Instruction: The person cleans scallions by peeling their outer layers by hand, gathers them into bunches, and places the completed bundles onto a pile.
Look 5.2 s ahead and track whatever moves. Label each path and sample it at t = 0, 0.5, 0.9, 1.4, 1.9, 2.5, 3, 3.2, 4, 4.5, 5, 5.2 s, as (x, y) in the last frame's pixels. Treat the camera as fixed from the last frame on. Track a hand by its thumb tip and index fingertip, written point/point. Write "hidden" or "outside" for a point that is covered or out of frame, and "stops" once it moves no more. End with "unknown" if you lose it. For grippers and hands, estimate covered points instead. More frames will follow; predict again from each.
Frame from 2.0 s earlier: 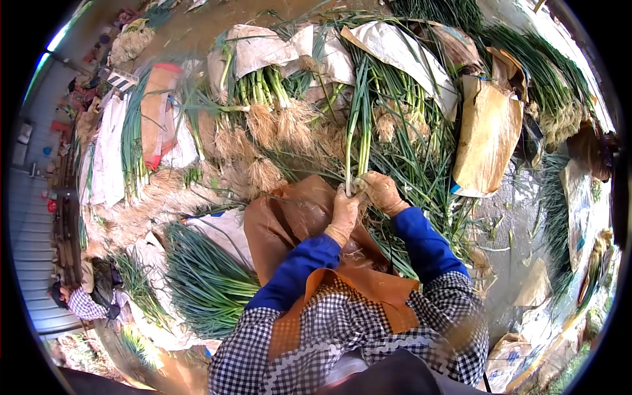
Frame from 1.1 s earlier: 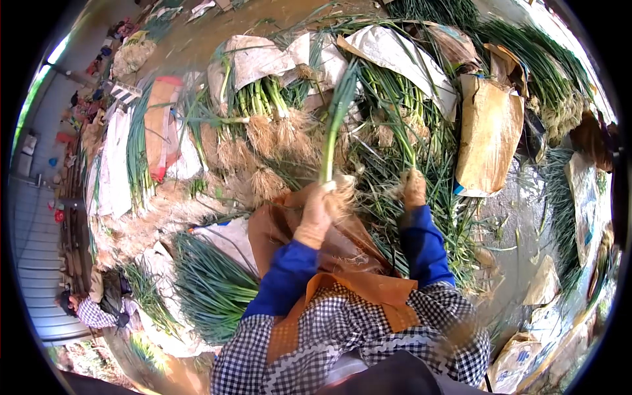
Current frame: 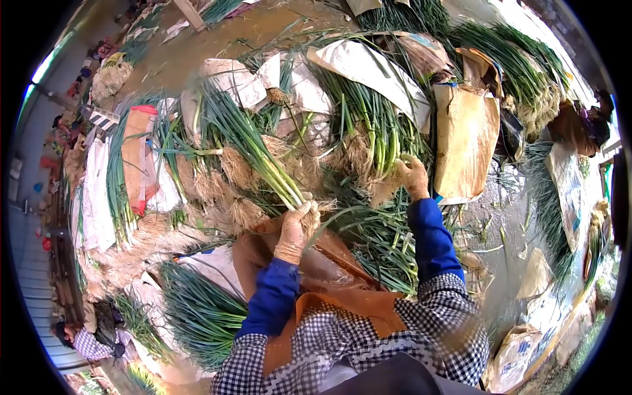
bunch of scallions: (259, 153) (276, 161) (280, 146) (276, 160) (297, 166) (290, 166) (299, 160) (302, 154) (308, 161) (313, 163) (324, 165) (322, 167)
left hand: (306, 203)/(309, 196) (343, 210)/(342, 193) (354, 183)/(352, 177) (336, 202)/(339, 196) (351, 219)/(356, 214) (324, 210)/(329, 202) (359, 207)/(358, 197) (359, 195)/(357, 188) (360, 200)/(355, 196) (356, 200)/(354, 195) (354, 201)/(356, 196) (360, 207)/(359, 200)
right hand: (395, 162)/(404, 156) (370, 163)/(370, 160) (352, 155)/(346, 151) (352, 180)/(359, 168) (344, 199)/(352, 196) (404, 206)/(410, 201) (343, 179)/(344, 188) (345, 159)/(349, 171) (345, 143)/(361, 135) (354, 173)/(369, 180) (400, 211)/(406, 215) (367, 169)/(363, 172)

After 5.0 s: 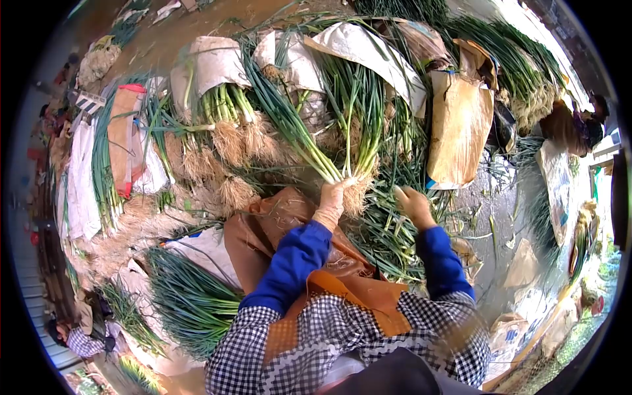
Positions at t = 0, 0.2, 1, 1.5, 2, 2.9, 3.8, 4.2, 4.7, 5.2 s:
bunch of scallions: (321, 143) (318, 145) (327, 144) (319, 144) (314, 153) (309, 150) (313, 148) (331, 159) (336, 156) (337, 152)
left hand: (351, 180)/(352, 176) (356, 187)/(355, 180) (350, 184)/(351, 176) (334, 187)/(344, 181) (342, 199)/(348, 193) (325, 196)/(337, 194) (331, 195)/(339, 186) (356, 197)/(364, 193) (358, 200)/(361, 194) (354, 193)/(360, 187)
right hand: (397, 192)/(402, 196) (365, 149)/(360, 152) (394, 205)/(398, 201) (381, 164)/(384, 158) (358, 128)/(353, 136) (365, 203)/(365, 217) (371, 158)/(381, 160) (374, 166)/(369, 169) (371, 170)/(379, 175) (418, 230)/(427, 227)

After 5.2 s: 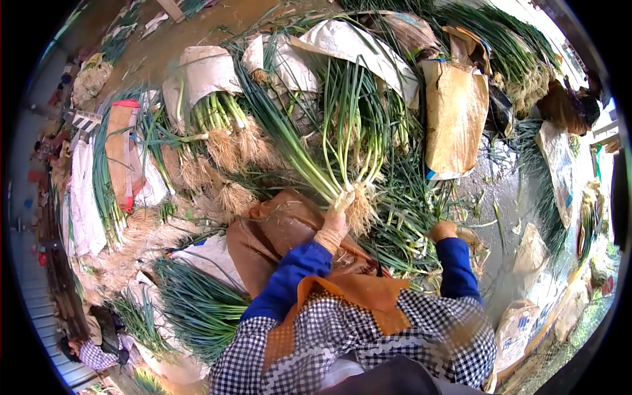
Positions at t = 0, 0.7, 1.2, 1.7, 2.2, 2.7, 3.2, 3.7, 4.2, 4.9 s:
bunch of scallions: (331, 150) (332, 147) (327, 144) (319, 148) (322, 150) (283, 106) (315, 144) (315, 147) (314, 139) (310, 134)
left hand: (351, 191)/(357, 184) (344, 192)/(351, 185) (337, 185)/(349, 180) (342, 192)/(348, 186) (347, 199)/(350, 192) (270, 164)/(278, 163) (342, 194)/(347, 181) (336, 191)/(341, 185) (349, 200)/(350, 191) (326, 187)/(337, 180)
right hand: (420, 222)/(430, 219) (392, 162)/(384, 161) (358, 219)/(356, 227) (358, 161)/(353, 168) (349, 222)/(348, 222) (374, 147)/(390, 144) (386, 148)/(380, 151) (385, 218)/(392, 219) (347, 136)/(356, 144) (404, 224)/(406, 221)

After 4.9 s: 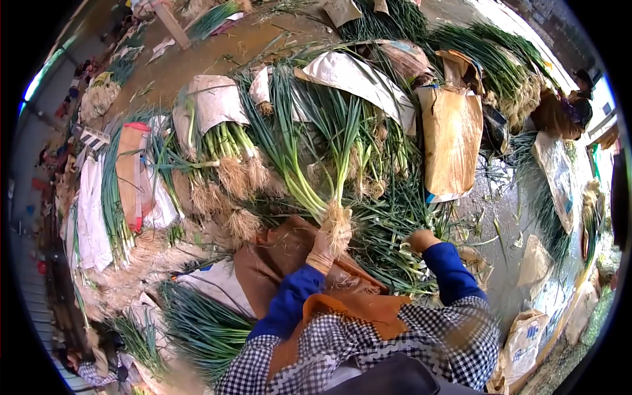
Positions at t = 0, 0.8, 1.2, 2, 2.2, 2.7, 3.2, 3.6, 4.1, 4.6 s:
bunch of scallions: (316, 163) (324, 174) (314, 170) (318, 173) (318, 170) (294, 180) (307, 186) (306, 189) (271, 172) (254, 162)
left hand: (332, 212)/(342, 205) (354, 220)/(357, 211) (330, 218)/(339, 208) (341, 220)/(343, 213) (341, 220)/(345, 211) (307, 243)/(313, 233) (336, 240)/(339, 231) (328, 240)/(334, 233) (223, 224)/(256, 217) (174, 235)/(182, 226)
right hand: (406, 246)/(408, 243) (355, 205)/(362, 206) (392, 241)/(399, 238) (368, 239)/(373, 241) (403, 244)/(410, 236) (386, 155)/(382, 167) (348, 218)/(355, 228) (408, 245)/(411, 236) (377, 208)/(381, 225) (277, 196)/(278, 169)

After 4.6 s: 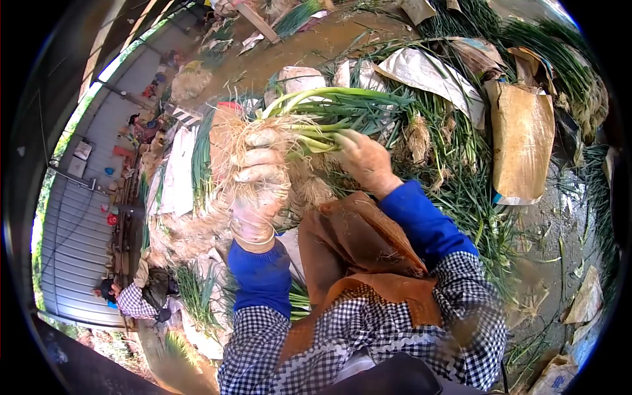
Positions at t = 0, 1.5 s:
bunch of scallions: (311, 118) (295, 148)
left hand: (243, 141)/(249, 138) (214, 186)/(226, 184)
right hand: (338, 157)/(339, 135) (348, 183)/(342, 166)

